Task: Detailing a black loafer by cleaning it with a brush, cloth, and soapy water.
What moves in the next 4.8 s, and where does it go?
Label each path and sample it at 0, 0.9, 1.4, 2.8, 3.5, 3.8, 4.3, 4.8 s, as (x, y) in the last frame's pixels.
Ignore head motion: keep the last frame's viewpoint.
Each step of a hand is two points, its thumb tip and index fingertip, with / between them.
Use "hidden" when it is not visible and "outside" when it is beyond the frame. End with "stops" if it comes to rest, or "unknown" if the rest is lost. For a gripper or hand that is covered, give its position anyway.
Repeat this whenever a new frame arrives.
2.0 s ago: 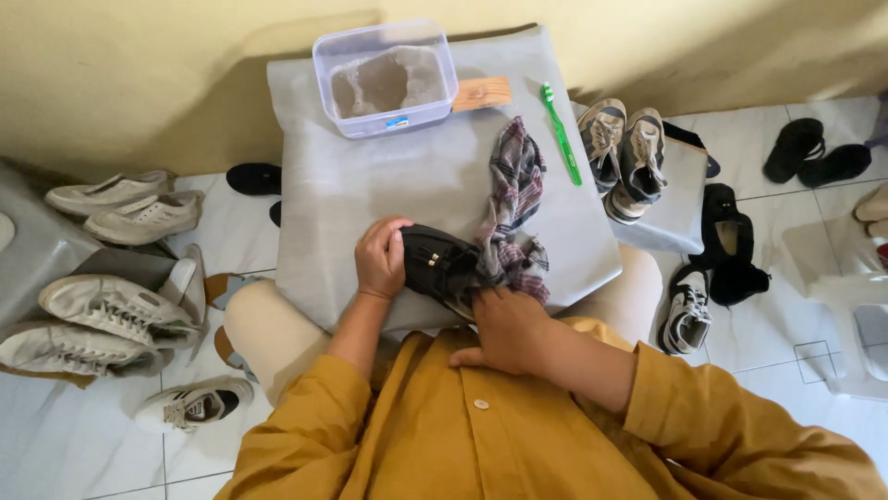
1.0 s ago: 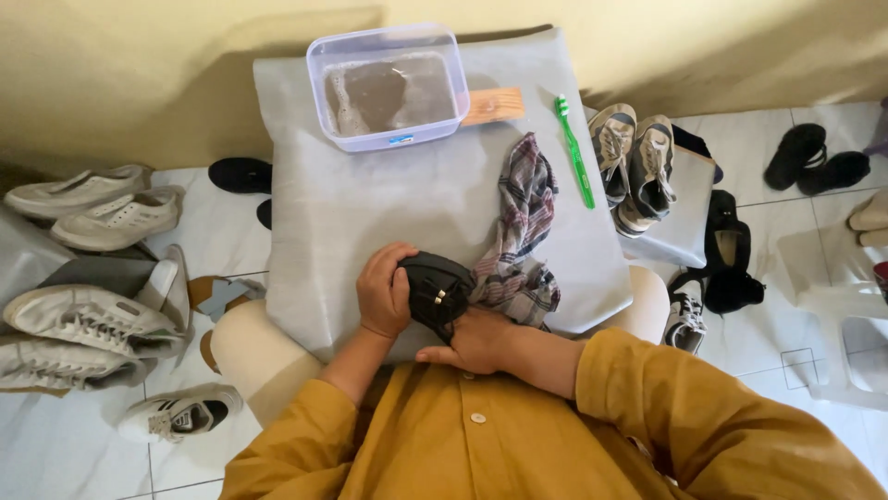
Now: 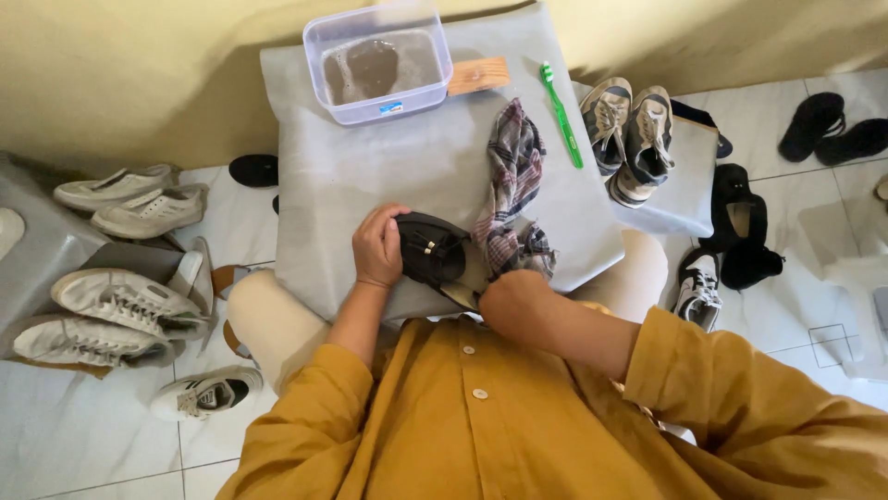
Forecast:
plaid cloth: (511, 199) (589, 180) (549, 191) (533, 189) stops
right hand: (494, 301)/(508, 311) (667, 138)/(666, 130) (631, 215)/(578, 239) (474, 228)/(474, 230) (489, 235)/(491, 237) (479, 229)/(481, 233) (504, 254)/(494, 244) (505, 242)/(504, 243)

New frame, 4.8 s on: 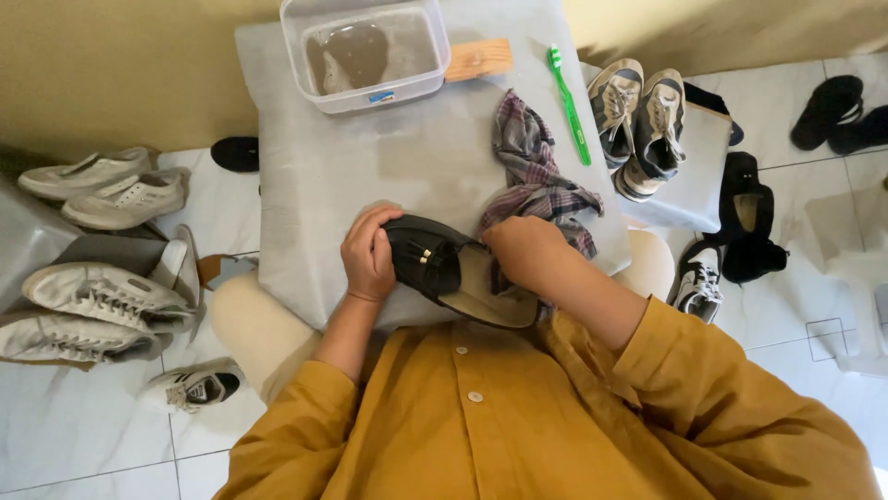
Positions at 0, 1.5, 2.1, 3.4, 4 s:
black loafer: (458, 271) (461, 288) (466, 277) (435, 269) (438, 271)
plaid cloth: (537, 183) (538, 202) (544, 208) (513, 235) (514, 223)
left hand: (380, 226)/(403, 213) (438, 262)/(454, 263) (458, 262)/(461, 277) (425, 266)/(421, 254) (413, 255)/(425, 228)
right hand: (505, 246)/(504, 246) (551, 213)/(539, 215) (558, 219)/(544, 221) (486, 345)/(454, 292) (446, 300)/(452, 302)

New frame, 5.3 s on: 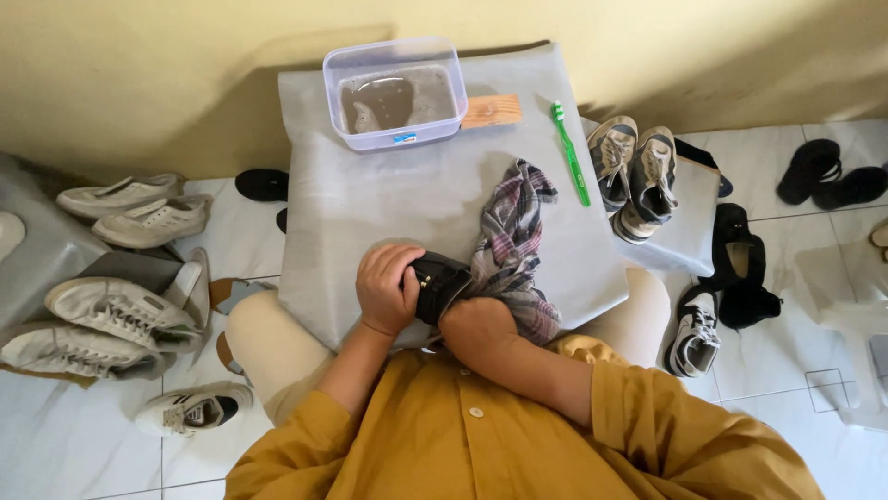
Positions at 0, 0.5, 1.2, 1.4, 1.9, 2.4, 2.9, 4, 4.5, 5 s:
black loafer: (444, 292) (456, 305) (450, 300) (452, 302) (454, 300) (455, 287) (459, 293) (472, 297) (457, 285) (447, 300)
plaid cloth: (511, 250) (516, 253) (517, 260) (515, 261) (519, 262) (520, 249) (520, 248) (670, 280) (640, 284) (558, 263)
left hand: (413, 267)/(426, 250) (412, 273)/(429, 256) (414, 272)/(430, 258) (414, 273)/(431, 260) (419, 274)/(436, 260) (422, 265)/(440, 248) (416, 267)/(434, 249) (459, 290)/(460, 286) (453, 275)/(452, 300) (447, 274)/(440, 293)
right hand: (452, 323)/(459, 331) (500, 339)/(498, 344) (450, 331)/(459, 318) (457, 338)/(459, 324) (457, 337)/(467, 326) (458, 332)/(475, 321) (496, 340)/(502, 336) (811, 294)/(736, 242) (768, 301)/(693, 289) (561, 299)/(520, 252)

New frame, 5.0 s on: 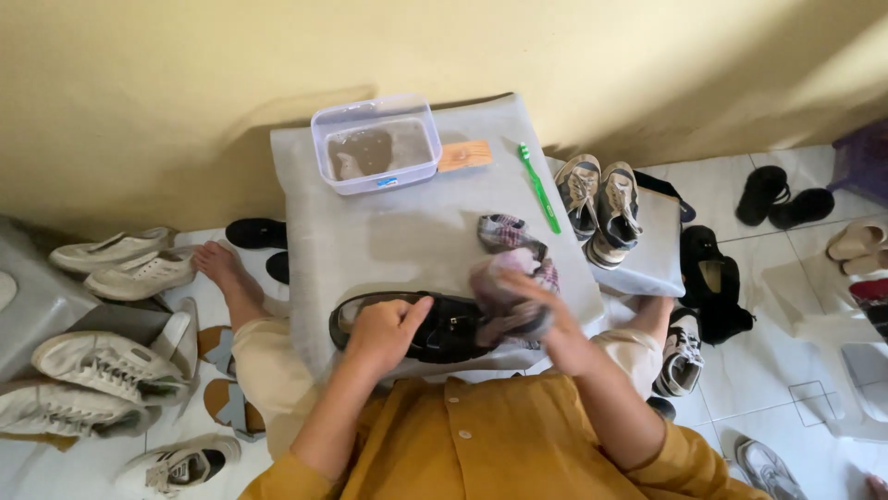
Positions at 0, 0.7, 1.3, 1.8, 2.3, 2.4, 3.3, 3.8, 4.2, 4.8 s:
plaid cloth: (515, 282) (493, 293) (501, 281) (492, 288) (495, 286) (496, 280) (497, 276) stops
left hand: (422, 302)/(418, 322) (432, 287)/(446, 302) (428, 337)/(421, 307) (420, 311)/(418, 324) (422, 309)/(419, 312) (422, 308)/(420, 310) (435, 330)/(429, 320) (440, 340)/(436, 322) (442, 341)/(436, 323) (433, 335)/(433, 322)
right hand: (517, 311)/(484, 275) (449, 301)/(443, 289) (513, 299)/(497, 282) (445, 347)/(432, 341) (464, 362)/(459, 328) (458, 349)/(457, 321) (460, 349)/(458, 317) (471, 351)/(458, 315) (484, 370)/(459, 339) (470, 350)/(470, 332)

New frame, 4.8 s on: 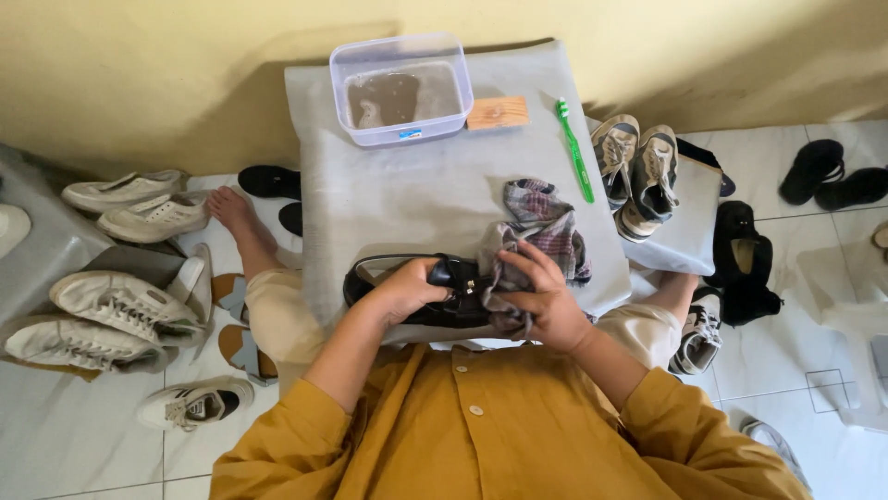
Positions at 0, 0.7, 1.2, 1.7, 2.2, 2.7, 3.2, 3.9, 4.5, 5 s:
left hand: (454, 298)/(454, 284) (454, 293)/(449, 274) (450, 294)/(454, 277) (449, 289)/(449, 282) (450, 291)/(451, 278) (426, 272)/(429, 263) (453, 298)/(444, 288) (434, 269)/(434, 264) (438, 292)/(445, 273) (435, 290)/(441, 243)
right hand: (494, 318)/(494, 298) (503, 281)/(491, 259) (473, 288)/(469, 281) (467, 287)/(456, 276) (467, 290)/(466, 275) (486, 274)/(472, 267) (477, 291)/(474, 285) (492, 277)/(484, 261) (473, 302)/(471, 278) (481, 299)/(488, 293)

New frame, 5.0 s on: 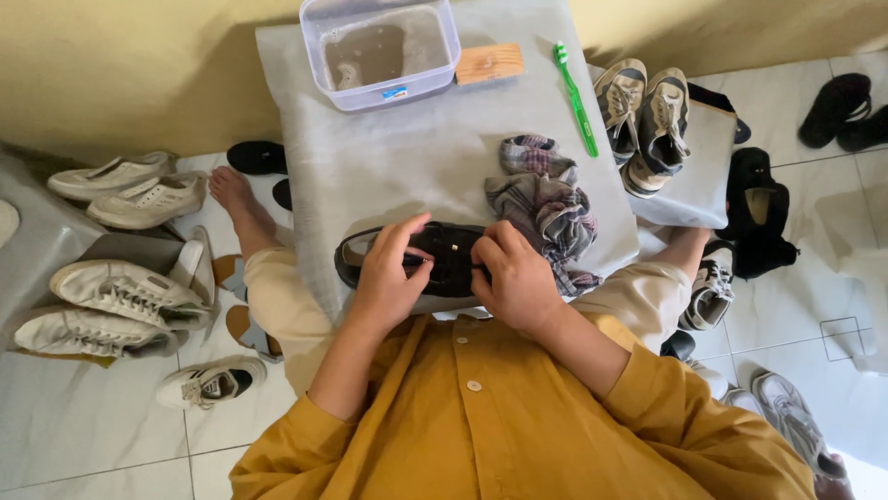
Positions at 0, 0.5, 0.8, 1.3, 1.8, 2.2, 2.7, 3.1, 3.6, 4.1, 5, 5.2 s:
left hand: (426, 262)/(429, 212) (448, 275)/(435, 245) (444, 268)/(432, 267) (439, 274)/(438, 244) (428, 266)/(431, 254) (469, 271)/(466, 258) (453, 260)/(455, 251) (444, 261)/(451, 251) (441, 264)/(429, 244) (441, 266)/(447, 240) (453, 263)/(452, 245) (457, 256)/(457, 252)
right hand: (474, 268)/(481, 262) (512, 234)/(506, 246) (469, 279)/(473, 232) (481, 265)/(482, 242) (473, 267)/(470, 250) (446, 284)/(449, 240) (468, 259)/(472, 241) (464, 267)/(465, 248) (478, 249)/(467, 241) (465, 268)/(468, 254) (477, 256)/(472, 247) (476, 256)/(472, 245)

